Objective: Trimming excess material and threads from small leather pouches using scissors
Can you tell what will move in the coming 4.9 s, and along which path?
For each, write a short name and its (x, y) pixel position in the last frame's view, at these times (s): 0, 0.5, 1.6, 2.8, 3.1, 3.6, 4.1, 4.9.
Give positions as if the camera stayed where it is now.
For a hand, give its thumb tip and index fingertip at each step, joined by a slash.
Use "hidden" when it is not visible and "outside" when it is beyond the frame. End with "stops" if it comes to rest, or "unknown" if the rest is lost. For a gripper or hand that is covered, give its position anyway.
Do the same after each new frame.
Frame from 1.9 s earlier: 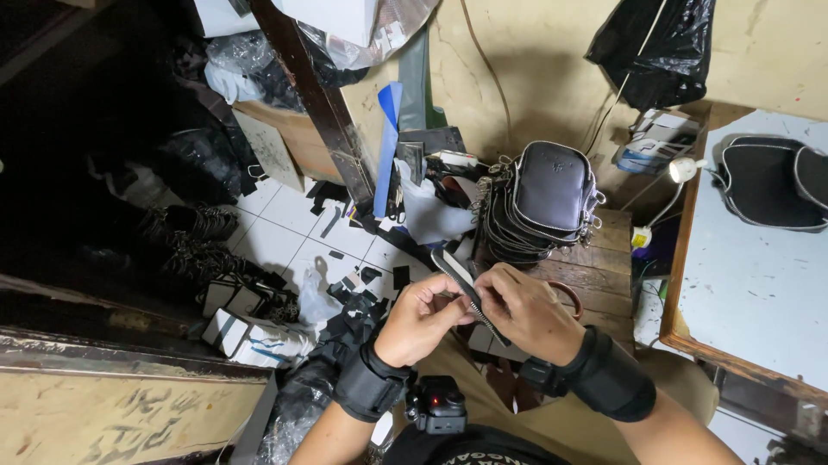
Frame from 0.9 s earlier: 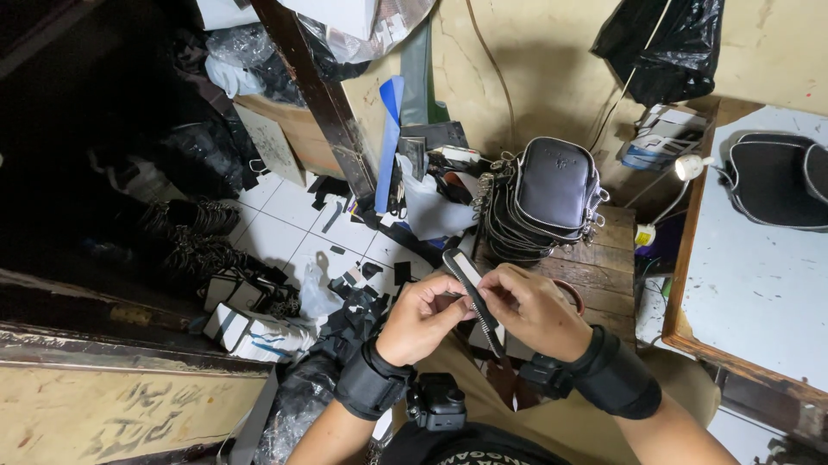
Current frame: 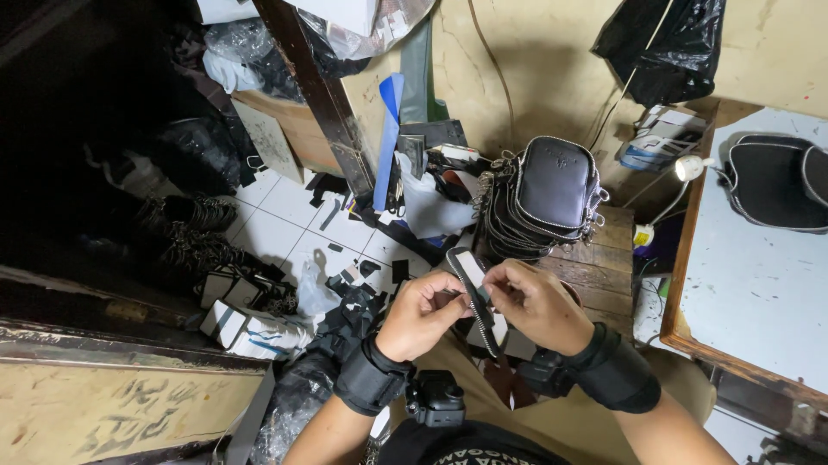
black leather pouch piece with white backing: (475, 298) (473, 300) (476, 296) (462, 275) (467, 279) stops
left hand: (471, 302)/(471, 298) (467, 303)/(468, 298) (470, 298)/(473, 295) (466, 277)/(467, 279) (468, 282)/(471, 283) (469, 287)/(474, 290) (470, 287)/(473, 287) (465, 284)/(469, 284)
right hand: (486, 291)/(484, 285) (482, 295)/(480, 289) (483, 288)/(477, 283) (486, 295)/(481, 292) (484, 305)/(484, 288) (484, 282)/(483, 281) (484, 283)/(479, 284) (498, 275)/(495, 271)

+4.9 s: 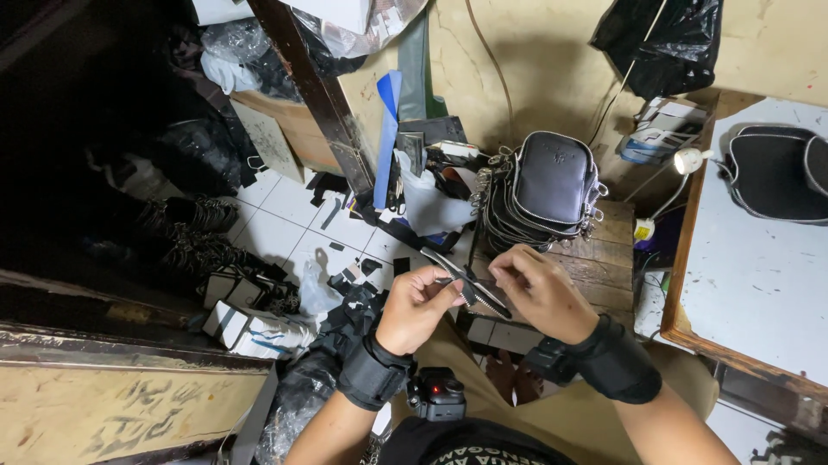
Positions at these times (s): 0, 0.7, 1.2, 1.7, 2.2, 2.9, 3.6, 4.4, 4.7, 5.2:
black leather pouch piece with white backing: (466, 282) (432, 261) (417, 264) (411, 260) (413, 266) (420, 268) (427, 273) (476, 263) (500, 261) (643, 195)
scissors with reddish-brown handles: (563, 289) (563, 289) (535, 288) (527, 299) (484, 306) (478, 309) (472, 313) (567, 316) (609, 319) (827, 328)
left hand: (464, 283)/(468, 283) (421, 274)/(424, 272) (404, 280)/(403, 279) (403, 272)/(404, 273) (411, 276)/(405, 287) (420, 280)/(414, 291) (429, 285)/(419, 298) (473, 277)/(462, 291) (495, 272)/(483, 281) (637, 202)/(624, 206)
right hand: (496, 273)/(493, 269) (523, 281)/(529, 271) (537, 302)/(544, 280) (546, 319)/(548, 275) (507, 339)/(501, 303) (496, 341)/(493, 299) (492, 340)/(487, 305) (532, 344)/(525, 305) (562, 331)/(555, 292) (693, 334)/(708, 311)

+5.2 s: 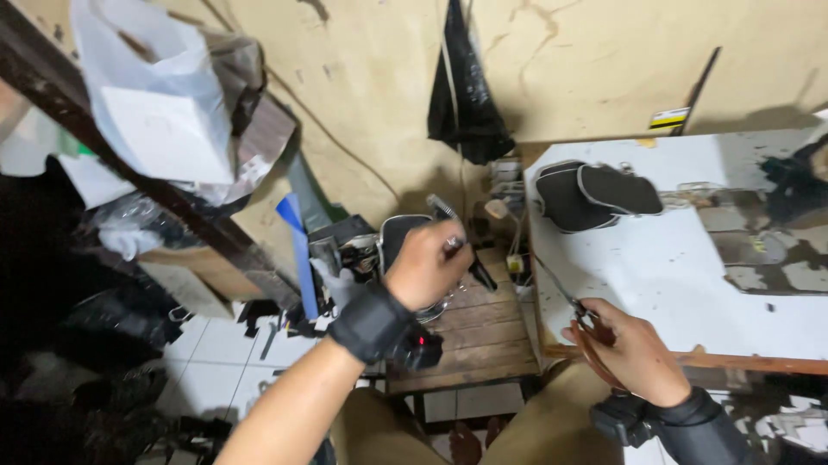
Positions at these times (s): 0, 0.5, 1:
black leather pouch piece with white backing: (462, 243) (573, 206) (614, 203)
scissors with reddish-brown handles: (580, 313) (655, 310) (647, 316)
left hand: (465, 248)/(454, 254) (584, 176)/(564, 178) (599, 203)/(581, 200)
right hand: (567, 336)/(574, 312) (642, 337)/(647, 320) (645, 336)/(655, 310)

